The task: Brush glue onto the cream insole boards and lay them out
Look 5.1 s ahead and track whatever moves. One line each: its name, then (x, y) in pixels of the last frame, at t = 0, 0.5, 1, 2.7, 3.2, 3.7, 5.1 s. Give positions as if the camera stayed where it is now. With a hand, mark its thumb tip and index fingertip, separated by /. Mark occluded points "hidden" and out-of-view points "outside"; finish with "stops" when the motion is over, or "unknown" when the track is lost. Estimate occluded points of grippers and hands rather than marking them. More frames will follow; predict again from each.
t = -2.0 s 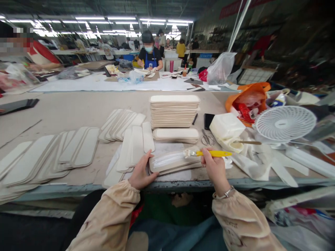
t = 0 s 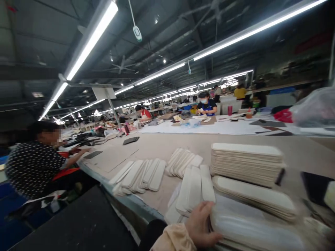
yellow glue brush: hidden hidden hidden hidden outside outside (302, 231)
cream insole strip: (195, 187) (195, 187) (201, 178) hidden outside (251, 230) (247, 223)
left hand: (224, 243)/(216, 204) (216, 206)/(218, 194) (214, 204)/(215, 202) unknown

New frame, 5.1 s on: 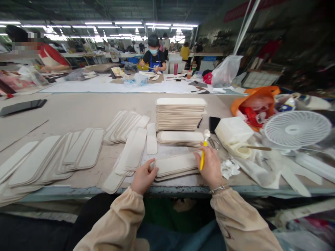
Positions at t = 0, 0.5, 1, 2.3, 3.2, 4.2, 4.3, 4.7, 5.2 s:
yellow glue brush: (204, 152) (186, 167) (210, 159) (224, 153) (225, 149) (223, 150) (223, 150) (224, 152) (216, 136)
beige insole board: (177, 167) (177, 167) (177, 167) (179, 163) (179, 162) (181, 163) (182, 163) (180, 163) (180, 140)
cream insole strip: (177, 164) (178, 163) (177, 162) (179, 162) (178, 161) (181, 161) (182, 161) (180, 162) (180, 138)
left hand: (156, 168)/(154, 160) (158, 167)/(153, 160) (158, 168)/(154, 160) (156, 169)/(159, 163) (161, 174)/(160, 161) (159, 172)/(159, 162) (159, 171)/(160, 162) (159, 170)/(161, 161) (162, 139)/(159, 136)
right hand: (195, 154)/(196, 149) (180, 174)/(182, 168) (203, 160)/(204, 156) (207, 150)/(218, 147) (211, 145)/(219, 145) (209, 148)/(219, 146) (208, 148)/(218, 146) (211, 148)/(219, 146) (206, 135)/(213, 134)

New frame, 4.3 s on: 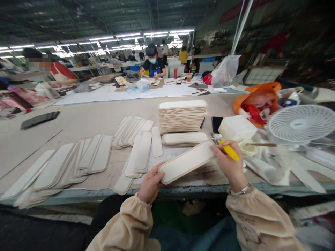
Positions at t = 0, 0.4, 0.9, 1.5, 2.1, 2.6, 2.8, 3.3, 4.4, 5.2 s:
yellow glue brush: (227, 149) (228, 150) (219, 136) (216, 134) (188, 161) (187, 158) (206, 155) hidden (227, 154) (192, 160)
beige insole board: (187, 162) (185, 163) (184, 141) (185, 137) hidden hidden hidden hidden hidden hidden
cream insole strip: (187, 161) (185, 162) (184, 140) (185, 136) stops
left hand: (166, 171)/(166, 163) (166, 170)/(167, 162) (167, 141)/(164, 139) (166, 141)/(162, 135) (167, 181)/(163, 158) (167, 178)/(163, 156) stops
right hand: (212, 147)/(222, 145) (215, 147)/(222, 145) (209, 135)/(216, 134) (206, 134)/(211, 132) (183, 156)/(182, 165) (182, 155)/(184, 167) (201, 151)/(202, 161) unknown

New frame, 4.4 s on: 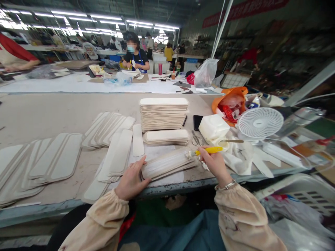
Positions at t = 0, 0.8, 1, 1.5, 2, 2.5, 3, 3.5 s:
yellow glue brush: (206, 151) (174, 159) (192, 151) (194, 149) (201, 148) (165, 166) (203, 151) (203, 148)
right hand: (200, 148)/(199, 153) (171, 157)/(169, 159) (188, 150)/(186, 152) (189, 148)/(188, 150) (196, 146)/(194, 149) (163, 166)/(161, 167) (198, 151)/(195, 152) (200, 147)/(198, 148)

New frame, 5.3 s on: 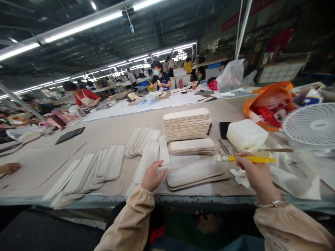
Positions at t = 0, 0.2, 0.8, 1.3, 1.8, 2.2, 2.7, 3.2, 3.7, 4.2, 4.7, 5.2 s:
yellow glue brush: (246, 159) (247, 157) (244, 157) (228, 160) (226, 158) (218, 161) (217, 163) (202, 172) (219, 169) (226, 165) (235, 161) (238, 157)
cream insole strip: (151, 155) (153, 152) (153, 148) (195, 168) (193, 166) (189, 169) (188, 170) (190, 170) (191, 169) (194, 168) (198, 167) (199, 165)
left hand: (165, 168)/(164, 161) (166, 165)/(167, 163) (153, 156)/(155, 155) (166, 170)/(166, 169) (168, 171)/(167, 175) (168, 179)/(168, 182) (169, 176)/(166, 170) (172, 176)/(168, 171) (171, 176)/(168, 171) (172, 174)/(168, 172) (172, 173)/(168, 172) (173, 175)/(170, 173)
right hand: (237, 156)/(235, 156) (238, 155)/(237, 154) (236, 153)/(232, 149) (218, 161)/(222, 157) (215, 160)/(221, 158) (210, 162)/(214, 160) (209, 163)/(213, 161) (196, 175)/(197, 171) (212, 175)/(213, 169) (218, 171)/(222, 165) (224, 161)/(230, 161) (226, 157)/(234, 156)

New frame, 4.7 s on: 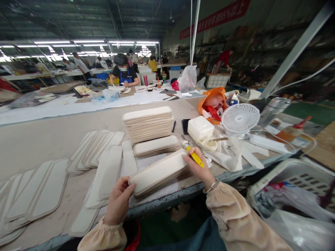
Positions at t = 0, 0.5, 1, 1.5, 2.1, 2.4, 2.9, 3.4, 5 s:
yellow glue brush: (194, 155) (195, 151) (195, 149) (194, 150) (193, 150) (192, 150) (191, 150) (183, 135) (188, 169)
beige insole board: (159, 173) (160, 172) (160, 171) (161, 171) (161, 170) (161, 171) (159, 169) (155, 144) hidden
cream insole strip: (159, 172) (160, 170) (161, 169) (161, 169) (162, 168) (163, 168) (160, 167) (156, 143) (152, 145)
left hand: (135, 183)/(131, 181) (137, 185)/(134, 182) (145, 189)/(147, 182) (148, 189)/(149, 182) (141, 184)/(148, 181) (144, 185)/(149, 182) (141, 183)/(145, 181) (137, 145)/(135, 150) (145, 194)/(141, 174)
right hand: (185, 157)/(190, 155) (187, 152)/(193, 151) (187, 150)/(193, 149) (184, 150)/(191, 150) (183, 150)/(190, 149) (183, 149)/(190, 150) (182, 149)/(189, 149) (175, 134)/(181, 134) (182, 169)/(185, 165)

